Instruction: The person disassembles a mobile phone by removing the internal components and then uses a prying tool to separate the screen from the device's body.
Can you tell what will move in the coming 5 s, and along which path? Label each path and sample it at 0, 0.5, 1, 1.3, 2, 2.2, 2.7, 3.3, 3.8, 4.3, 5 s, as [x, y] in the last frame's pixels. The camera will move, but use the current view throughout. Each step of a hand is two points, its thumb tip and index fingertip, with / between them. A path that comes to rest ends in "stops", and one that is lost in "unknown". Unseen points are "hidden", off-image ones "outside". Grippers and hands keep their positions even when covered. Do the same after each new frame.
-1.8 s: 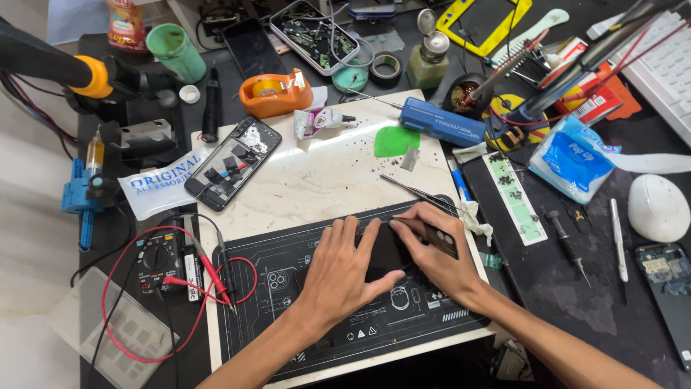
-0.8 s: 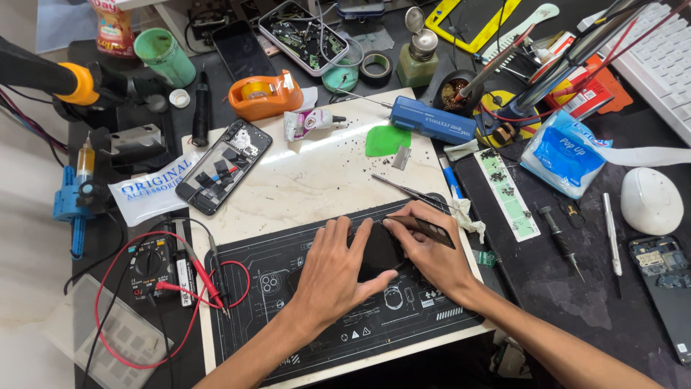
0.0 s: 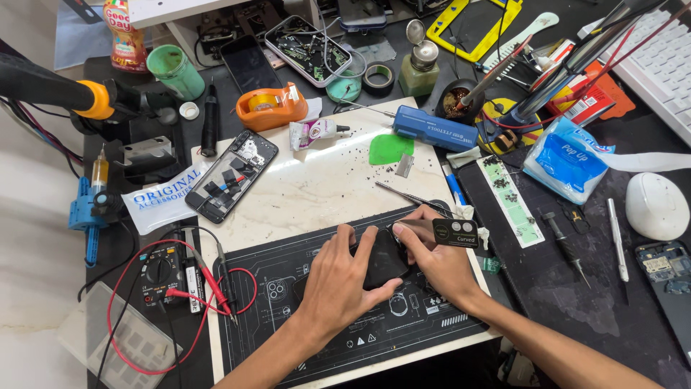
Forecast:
black smartphone: [378, 261] [380, 264] [380, 263] [374, 260] [346, 256] [360, 259] [373, 265] [375, 272] [378, 271] [379, 264] [381, 271]
flat metal prying tool with black label: [441, 231] [451, 232] [454, 246] [465, 244] [473, 242] [478, 239] [474, 235] [456, 245] [452, 253] stops
left hand: [396, 286]/[369, 229] [398, 289]/[373, 230] [401, 288]/[372, 230] [399, 282]/[368, 228] [338, 224]/[340, 207] [339, 234]/[332, 205] [353, 246]/[342, 220] [347, 244]/[334, 226] [355, 241]/[352, 217] [384, 268]/[355, 216] [406, 310]/[370, 223]
right hand: [397, 230]/[402, 235] [405, 228]/[407, 234] [405, 234]/[408, 236] [412, 228]/[415, 230] [422, 224]/[424, 224] [428, 220]/[431, 222] [423, 220]/[426, 222] [409, 246]/[412, 242] [409, 254]/[411, 249] [407, 258]/[406, 251] [405, 260]/[410, 252]

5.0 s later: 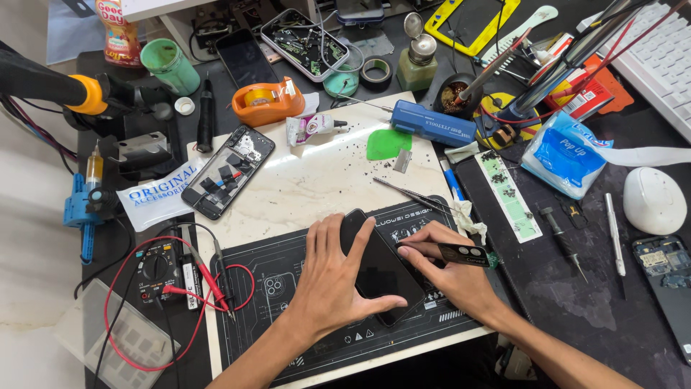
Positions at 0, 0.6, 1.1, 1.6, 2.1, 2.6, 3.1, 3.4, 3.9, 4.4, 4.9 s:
flat metal prying tool with black label: [447, 252] [446, 254] [449, 247] [453, 245] [454, 255] [461, 269] [454, 285] [443, 275] [406, 234] [452, 276] [394, 228]
left hand: [404, 306]/[367, 218] [405, 311]/[368, 223] [407, 335]/[374, 227] [406, 331]/[373, 234] [409, 326]/[367, 229] [410, 322]/[364, 229] [408, 324]/[364, 231] [409, 325]/[366, 240] [411, 322]/[359, 250] stops
right hand: [403, 255]/[408, 247] [404, 254]/[405, 247] [405, 250]/[407, 242] [408, 248]/[410, 239] [413, 263]/[416, 262] [420, 271]/[424, 269] [417, 274]/[424, 273] [405, 262]/[409, 261] [373, 230]/[382, 230] [413, 269]/[417, 271] [365, 222]/[372, 223]

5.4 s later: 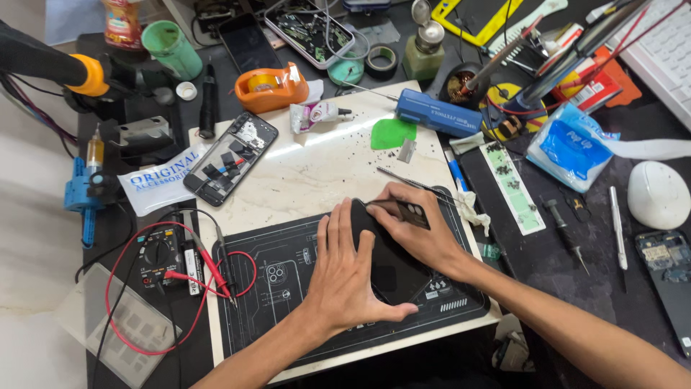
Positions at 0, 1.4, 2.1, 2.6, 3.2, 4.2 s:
flat metal prying tool with black label: [401, 211] [401, 212] [446, 247] [400, 206] [422, 224] [416, 224]
right hand: [373, 211]/[378, 213] [370, 208]/[377, 209] [410, 248]/[415, 252] [368, 203]/[375, 205] [390, 225]/[398, 229] [382, 218]/[390, 221]

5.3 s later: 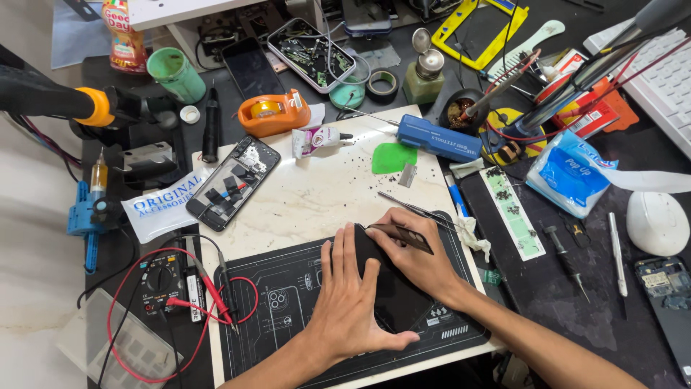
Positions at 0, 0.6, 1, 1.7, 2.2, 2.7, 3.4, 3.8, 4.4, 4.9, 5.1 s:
flat metal prying tool with black label: [404, 236] [436, 262] [400, 235] [424, 257] [400, 236] [432, 264] [407, 232] [411, 221] [407, 226] [396, 232] [393, 230]
right hand: [371, 233]/[375, 233] [397, 260]/[406, 264] [368, 229]/[375, 229] [390, 254]/[394, 255] [371, 233]/[378, 234] [395, 257]/[399, 259] [376, 236]/[380, 237] [374, 230]/[381, 232] [373, 230]/[378, 230] [365, 229]/[373, 231] [363, 230]/[374, 231]

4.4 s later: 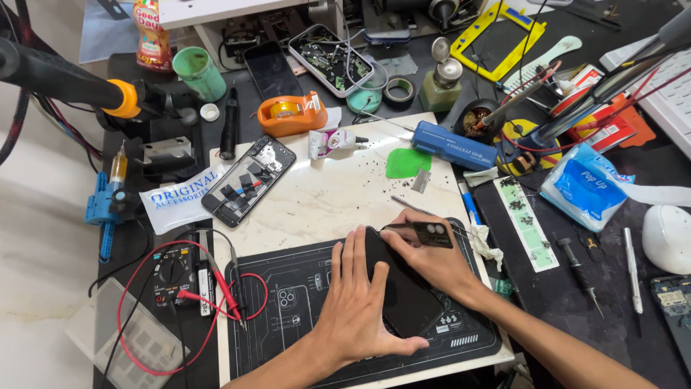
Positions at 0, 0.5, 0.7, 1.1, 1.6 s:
flat metal prying tool with black label: [421, 233] [410, 238] [407, 236] [417, 244] [409, 235]

